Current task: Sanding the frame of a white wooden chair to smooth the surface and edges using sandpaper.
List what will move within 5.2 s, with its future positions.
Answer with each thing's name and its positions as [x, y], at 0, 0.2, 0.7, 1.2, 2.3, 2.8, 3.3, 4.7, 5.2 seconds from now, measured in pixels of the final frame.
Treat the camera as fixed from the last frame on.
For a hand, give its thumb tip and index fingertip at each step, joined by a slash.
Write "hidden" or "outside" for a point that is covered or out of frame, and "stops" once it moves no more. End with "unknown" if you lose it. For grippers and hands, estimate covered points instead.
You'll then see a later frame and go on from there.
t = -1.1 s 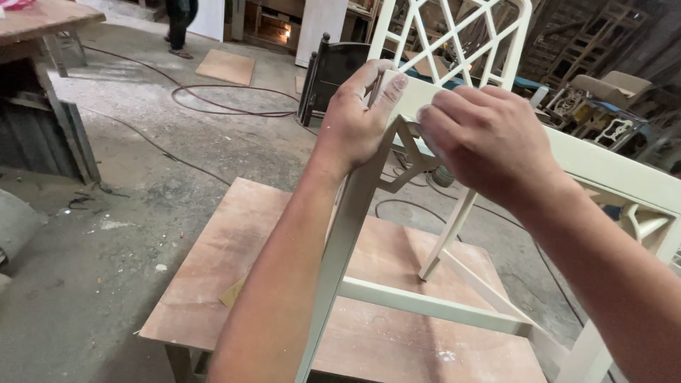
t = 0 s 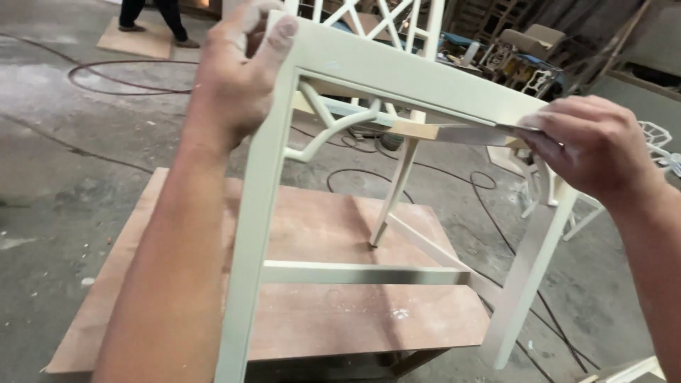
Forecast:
white wooden lattice-back chair: [388, 133] [397, 131] [405, 128] [412, 128] [450, 149] [455, 156] [454, 156] [471, 154] [469, 154]
folded grey sandpaper: [529, 133] [535, 135] [517, 146] [522, 156] [586, 96] [663, 44] [591, 156] [566, 164] [587, 157]
left hand: [293, 19]/[295, 34] [294, 20]/[294, 34] [285, 31]/[286, 39] [283, 37]/[280, 38] [556, 90]/[571, 90] [641, 67]/[663, 42] [585, 152]/[576, 156] [561, 152]/[557, 154] [577, 146]/[561, 154]
right hand: [514, 135]/[522, 128] [525, 139]/[533, 135] [515, 146]/[517, 140] [520, 152]/[522, 152] [586, 102]/[597, 98] [635, 133]/[583, 147] [629, 121]/[585, 146] [621, 116]/[576, 138] [624, 114]/[587, 137]

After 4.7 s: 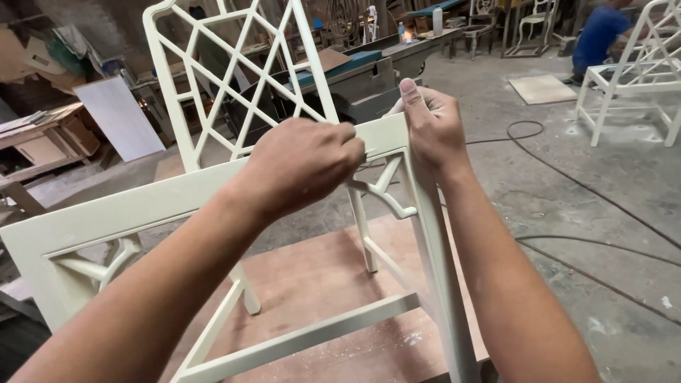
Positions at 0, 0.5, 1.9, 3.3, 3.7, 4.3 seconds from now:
folded grey sandpaper: [360, 162] [384, 140] [416, 147] outside outside [71, 231]
left hand: [345, 154]/[342, 158] [371, 134]/[348, 155] [390, 148]/[375, 164] outside/[98, 373] outside/[36, 348] [84, 245]/[95, 180]
right hand: [402, 79]/[387, 119] [406, 75]/[397, 112] [413, 79]/[402, 118] unknown

